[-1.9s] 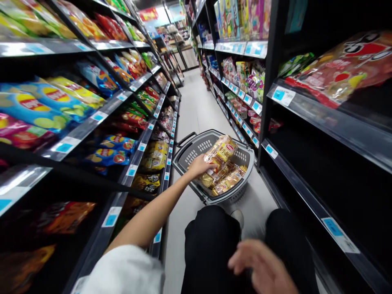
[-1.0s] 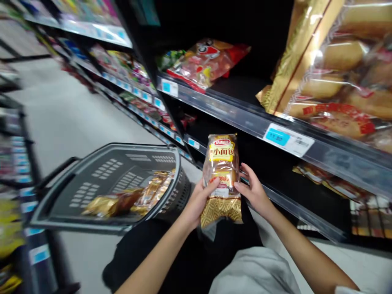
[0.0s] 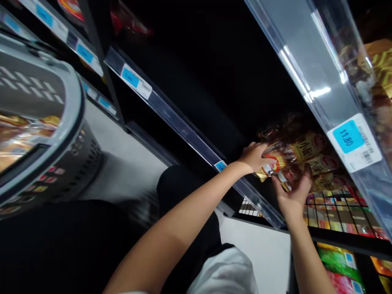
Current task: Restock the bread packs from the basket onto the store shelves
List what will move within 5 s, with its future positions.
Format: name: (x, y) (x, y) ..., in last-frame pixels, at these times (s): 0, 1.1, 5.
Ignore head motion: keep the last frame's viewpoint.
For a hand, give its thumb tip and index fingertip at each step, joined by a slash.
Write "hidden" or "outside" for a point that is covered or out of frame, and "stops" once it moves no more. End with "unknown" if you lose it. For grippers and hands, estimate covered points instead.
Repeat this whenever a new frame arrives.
gold mini French bread pack: (288, 158) (289, 143) (283, 162)
left hand: (275, 161)/(272, 150) (260, 153)/(266, 137) unknown
right hand: (272, 176)/(300, 161) (266, 157)/(267, 145) (256, 186)/(255, 178)

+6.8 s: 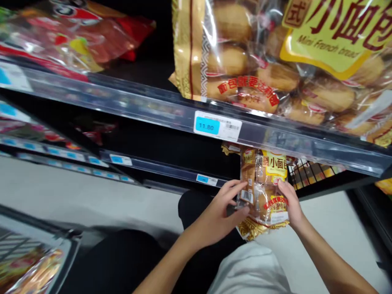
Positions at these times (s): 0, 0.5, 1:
gold mini French bread pack: (265, 188) (302, 180) (297, 174)
left hand: (248, 209)/(248, 184) (291, 211)/(281, 173) (282, 184)/(286, 164)
right hand: (276, 180)/(269, 181) (309, 183)/(304, 176) (283, 194)/(298, 172)

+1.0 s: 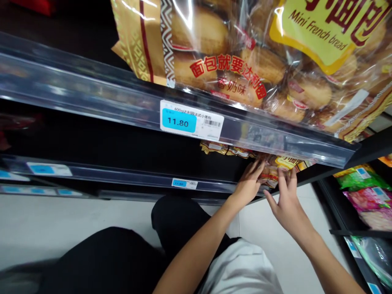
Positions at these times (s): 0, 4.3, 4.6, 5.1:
gold mini French bread pack: (277, 169) (291, 169) stops
gold mini French bread pack: hidden (200, 212) (241, 184) (251, 168)
left hand: (264, 179)/(266, 159) (179, 286)/(133, 255) (221, 233)/(204, 204) (239, 181)/(235, 170)
right hand: (265, 189)/(278, 167) (230, 193)/(225, 172) (253, 180)/(262, 162) (249, 182)/(276, 158)

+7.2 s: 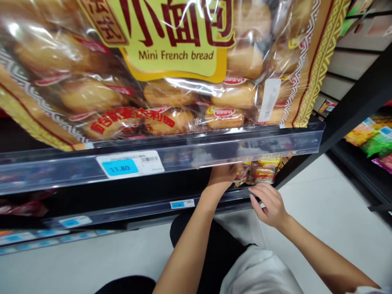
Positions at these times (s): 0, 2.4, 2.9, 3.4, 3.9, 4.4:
gold mini French bread pack: (239, 172) hidden hidden hidden (232, 172) (232, 172)
gold mini French bread pack: hidden outside hidden outside (178, 246) (187, 197)
left hand: (241, 160)/(237, 159) outside unknown

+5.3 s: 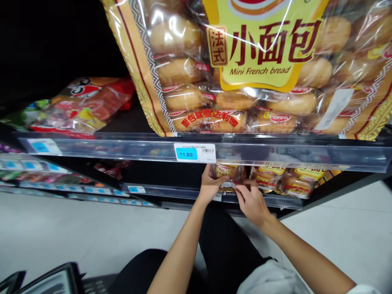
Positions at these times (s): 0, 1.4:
right hand: (240, 188)/(234, 186) (243, 204)/(237, 200)

